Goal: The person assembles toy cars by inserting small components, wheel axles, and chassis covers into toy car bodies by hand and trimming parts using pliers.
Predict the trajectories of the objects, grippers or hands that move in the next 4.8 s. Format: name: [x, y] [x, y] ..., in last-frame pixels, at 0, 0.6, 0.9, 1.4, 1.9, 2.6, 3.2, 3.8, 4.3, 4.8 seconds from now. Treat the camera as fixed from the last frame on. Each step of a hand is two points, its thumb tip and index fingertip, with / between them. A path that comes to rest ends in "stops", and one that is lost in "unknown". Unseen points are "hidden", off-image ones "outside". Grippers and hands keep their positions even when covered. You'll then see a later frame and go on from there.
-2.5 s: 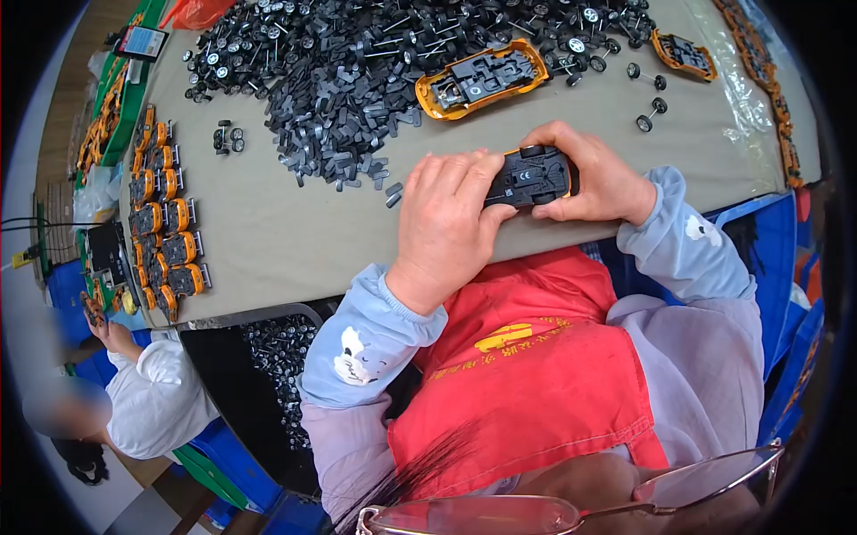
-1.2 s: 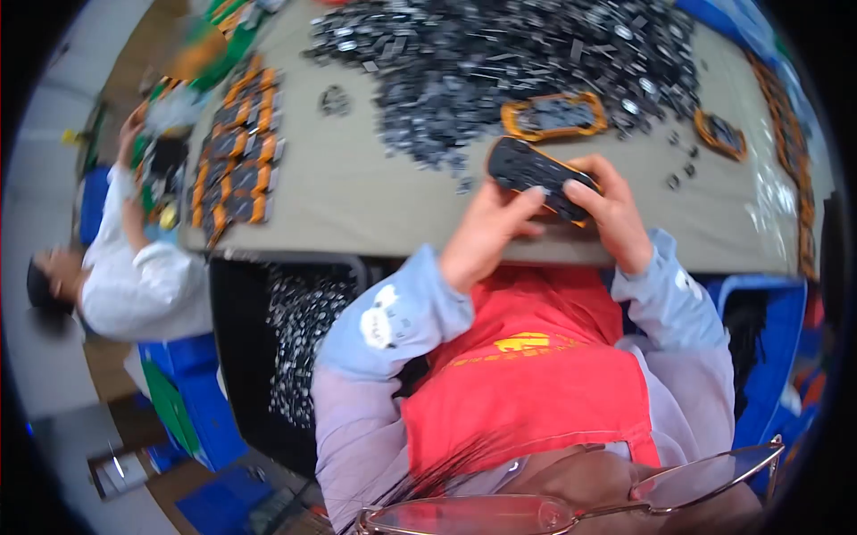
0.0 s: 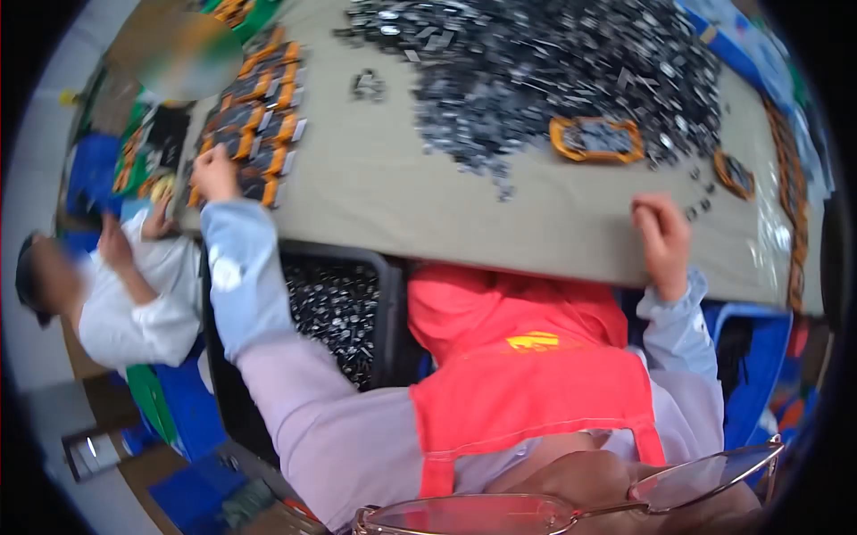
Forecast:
orange toy car: [205, 171] [216, 205] stops
orange toy car body: [596, 139] [596, 139] [595, 139] [604, 199] [605, 216] [588, 223] [584, 225] [594, 217] stops
axle with two black wheels: [698, 209] [687, 216] [685, 206] [679, 190] [679, 190] [679, 190] [679, 190] [679, 176] [666, 214] [624, 206]
axle with two black wheels: [359, 84] [359, 84] [359, 84] [359, 84] [359, 84] [359, 84] [359, 84] [365, 82] [374, 85] [381, 88]
small dark gray plastic tab: hidden [510, 198] [510, 201] [517, 211] [518, 216] [562, 219] hidden hidden hidden hidden
left hand: [223, 146]/[222, 151] [504, 203]/[506, 194] [507, 211]/[506, 203] [514, 213]/[511, 209] [505, 217]/[518, 213] [542, 230]/[561, 226] [542, 244]/[550, 238] [385, 96]/[362, 82] [377, 99]/[374, 90] [393, 102]/[381, 87]
right hand: [642, 212]/[639, 205] [692, 231]/[693, 209] [633, 169]/[623, 137] [627, 225]/[615, 181] [626, 240]/[621, 200] [617, 235]/[599, 204] [614, 241]/[599, 209] [670, 191]/[673, 181] [664, 221]/[664, 208] [639, 233]/[637, 221]

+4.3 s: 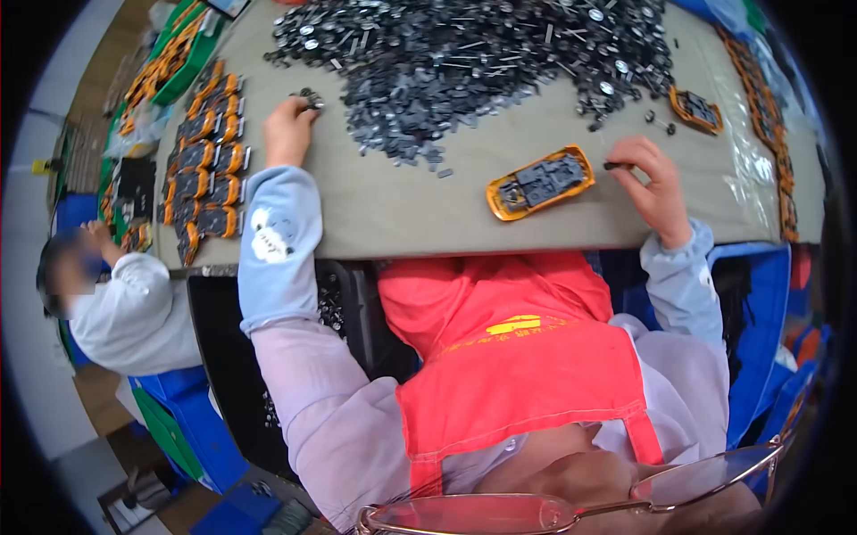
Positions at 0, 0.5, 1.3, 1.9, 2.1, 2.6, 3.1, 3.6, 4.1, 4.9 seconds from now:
orange toy car body: [540, 183] [540, 183] [541, 180] [542, 183] [529, 182] [532, 180] [579, 155] [590, 164] [581, 175] [588, 133]
axle with two black wheels: [617, 165] [567, 165] [574, 177] [571, 178] [557, 176] hidden hidden hidden hidden hidden
axle with two black wheels: [305, 100] [312, 102] [506, 179] [511, 183] [501, 185] [489, 172] [406, 177] [402, 176] stops
left hand: [311, 113]/[306, 105] [325, 112]/[312, 101] [496, 201]/[509, 151] [506, 209]/[517, 153] [498, 206]/[509, 155] [493, 200]/[482, 141] [416, 183]/[400, 145] [424, 185]/[422, 164] [489, 168]/[493, 161] [467, 186]/[481, 178]
right hand: [617, 172]/[612, 159] [589, 190]/[583, 178] [579, 204]/[564, 149] [576, 206]/[558, 148] [662, 213]/[673, 170] [558, 202]/[531, 170] [596, 179]/[560, 145] [608, 191]/[579, 150] [601, 198]/[579, 163] [619, 151]/[593, 122]

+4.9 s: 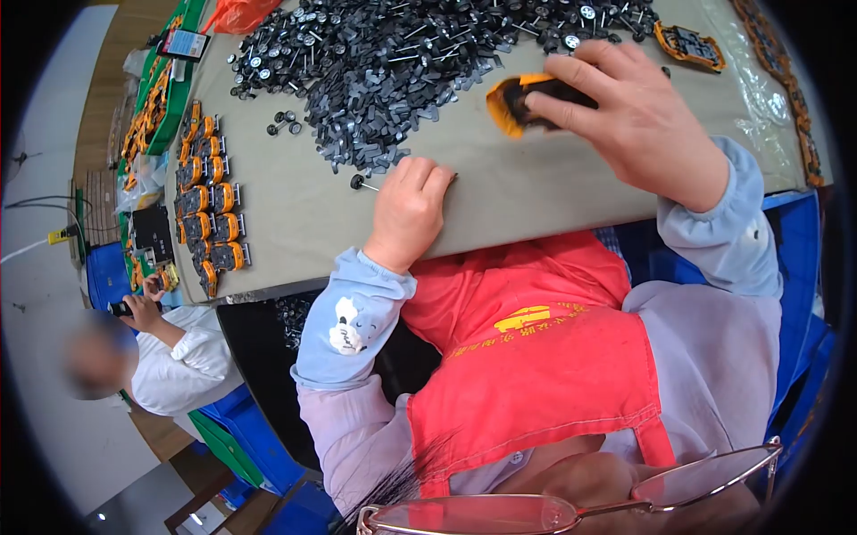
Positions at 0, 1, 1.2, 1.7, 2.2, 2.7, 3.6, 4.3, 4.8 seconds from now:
orange toy car body: [552, 103] [583, 143] [592, 148] [635, 147] [595, 145] [583, 141] [576, 146] [540, 162] [547, 157]
small dark gray plastic tab: hidden hidden hidden [556, 138] [502, 162] [507, 157] [542, 152] hidden hidden
left hand: [438, 186]/[449, 176] [434, 185]/[439, 175] [432, 185]/[434, 177] [538, 151]/[539, 144] [494, 167]/[483, 172] [482, 173]/[504, 166] [513, 170]/[537, 158] [388, 192]/[379, 169] [388, 206]/[365, 169]
right hand: [590, 119]/[546, 94] [607, 178]/[573, 135] [619, 182]/[584, 142] [653, 177]/[629, 139] [624, 167]/[595, 137] [615, 164]/[580, 135] [606, 164]/[571, 143] [572, 176]/[522, 136] [593, 180]/[559, 116]

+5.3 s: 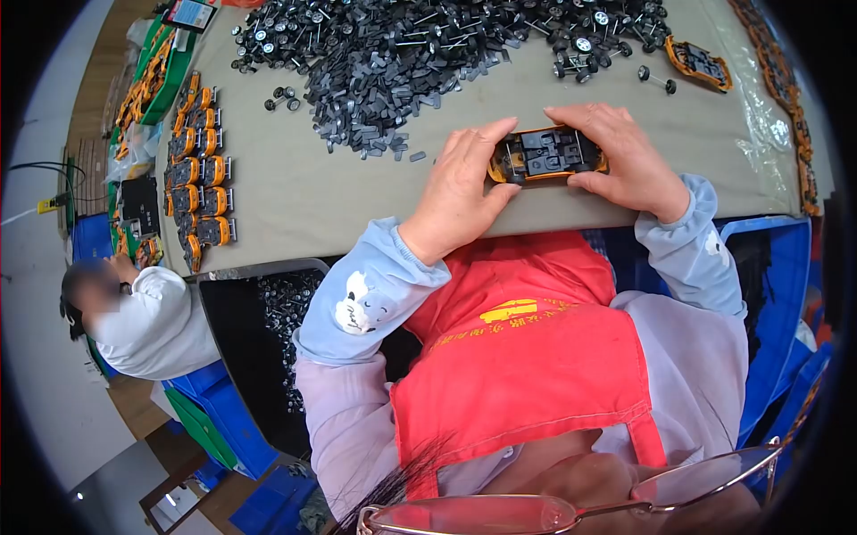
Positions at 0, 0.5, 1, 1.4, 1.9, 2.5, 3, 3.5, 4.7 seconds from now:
orange toy car body: [548, 154] [546, 154] [545, 153] [549, 154] [546, 155] [546, 153] [511, 148] [525, 151] [513, 154]
axle with two black wheels: [580, 148] [577, 149] [576, 152] [577, 156] [575, 156] [578, 154] [525, 141] [537, 143] hidden
axle with two black wheels: [510, 159] [510, 157] [509, 156] [513, 154] [512, 157] [504, 161] [471, 156] [493, 162] hidden
black chassis cover: hidden hidden hidden hidden hidden hidden hidden [765, 277] [474, 172]
left hand: [511, 189]/[512, 122] [478, 174]/[491, 160] [488, 168]/[494, 155] [486, 169]/[495, 160] [462, 182]/[498, 169] [509, 187]/[510, 119] [467, 184]/[466, 123] [465, 177]/[466, 137] [477, 184]/[463, 113]
right hand: [581, 182]/[553, 111] [579, 176]/[546, 109] [578, 175]/[547, 114] [581, 180]/[548, 113] [580, 179]/[549, 115] [583, 177]/[560, 109] [764, 295]/[764, 287] [759, 284]/[760, 282] [571, 172]/[541, 132]

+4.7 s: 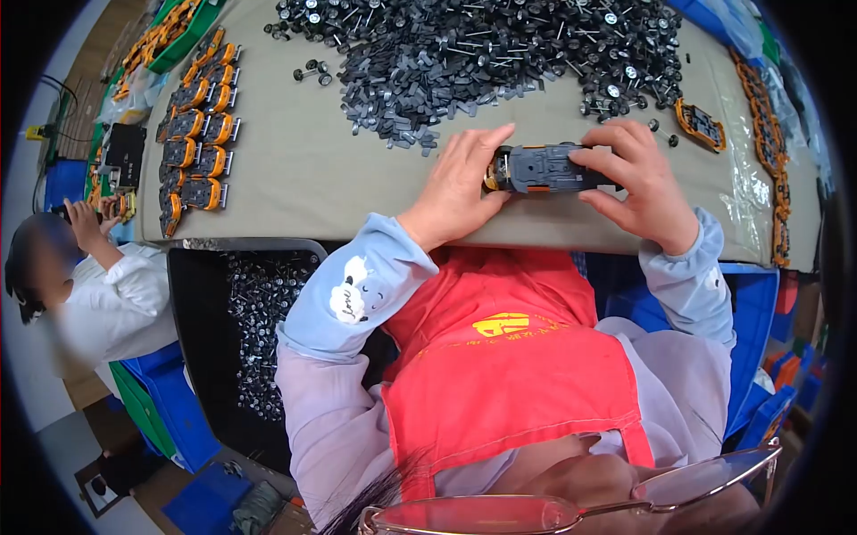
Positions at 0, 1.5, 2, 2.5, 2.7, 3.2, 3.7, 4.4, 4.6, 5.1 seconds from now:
orange toy car body: [546, 170] [543, 167] [312, 172] [179, 192] [179, 191] [177, 187] stops
orange toy car body: [699, 126] [699, 126] [699, 126] [699, 126] [699, 126] [668, 151] [618, 187] [542, 187] [538, 187] [548, 181]
black chassis cover: [556, 167] [544, 163] [308, 169] [174, 190] [174, 189] [173, 185] stops
small dark gray plastic tab: [463, 164] [463, 164] [463, 164] [463, 164] [463, 164] [463, 164] [478, 170] [517, 184] hidden hidden
left hand: [501, 193]/[510, 124] [522, 198]/[535, 168] [286, 167]/[296, 156] [156, 198]/[165, 194] [160, 182]/[172, 183] [206, 140]/[203, 133] [457, 177]/[467, 169] [485, 190]/[513, 187] [484, 191]/[513, 189] [468, 199]/[486, 190]
right hand: [594, 195]/[581, 155] [568, 162]/[566, 154] [507, 174]/[494, 155] [515, 169]/[508, 169] [512, 175]/[509, 175] [710, 136]/[713, 104] [632, 215]/[635, 162] [572, 203]/[550, 158] [571, 202]/[549, 157] [609, 174]/[609, 131]

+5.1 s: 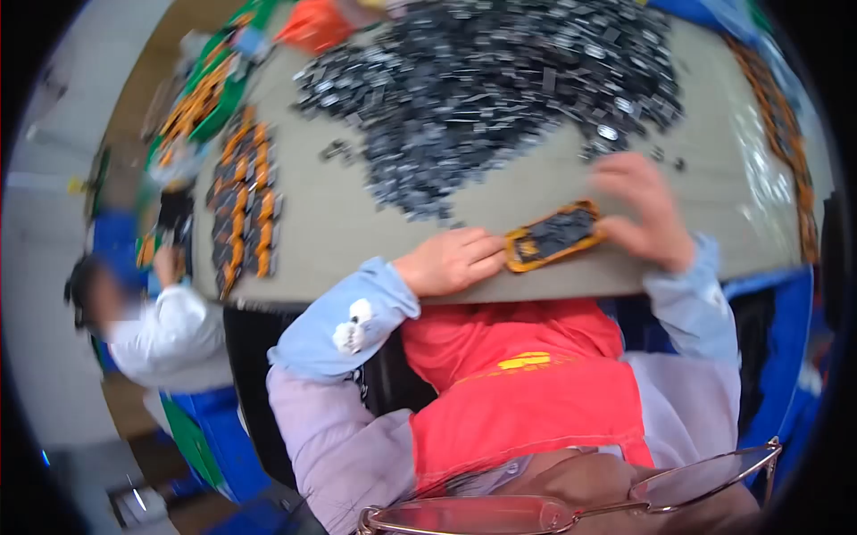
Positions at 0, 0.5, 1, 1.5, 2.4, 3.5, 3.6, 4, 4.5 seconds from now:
orange toy car body: [553, 235] [556, 233] [556, 233] [556, 233] [553, 234] [540, 230] [531, 227] [508, 217] [515, 224]
axle with two black wheels: [668, 159] [664, 167] [669, 176] [624, 200] [587, 228] [569, 225] [562, 223] [540, 217] [546, 220]
axle with two black wheels: [346, 152] [346, 152] [333, 151] [341, 144] [455, 236] [518, 235] [516, 238] [504, 234] [507, 234]
black chassis cover: hidden hidden hidden hidden hidden hidden hidden [728, 328] [759, 309]
left hand: [479, 264]/[494, 254] [322, 160]/[315, 142] [344, 161]/[334, 139] [345, 162]/[342, 129] [460, 257]/[453, 203] [517, 257]/[524, 213] [517, 259]/[523, 214] [509, 257]/[508, 206] [508, 256]/[508, 210]
right hand: [604, 224]/[598, 182] [680, 180]/[670, 164] [685, 201]/[681, 188] [640, 225]/[635, 212] [599, 251]/[585, 218] [745, 261]/[760, 223] [786, 305]/[792, 288] [720, 335]/[721, 333] [748, 310]/[749, 314]

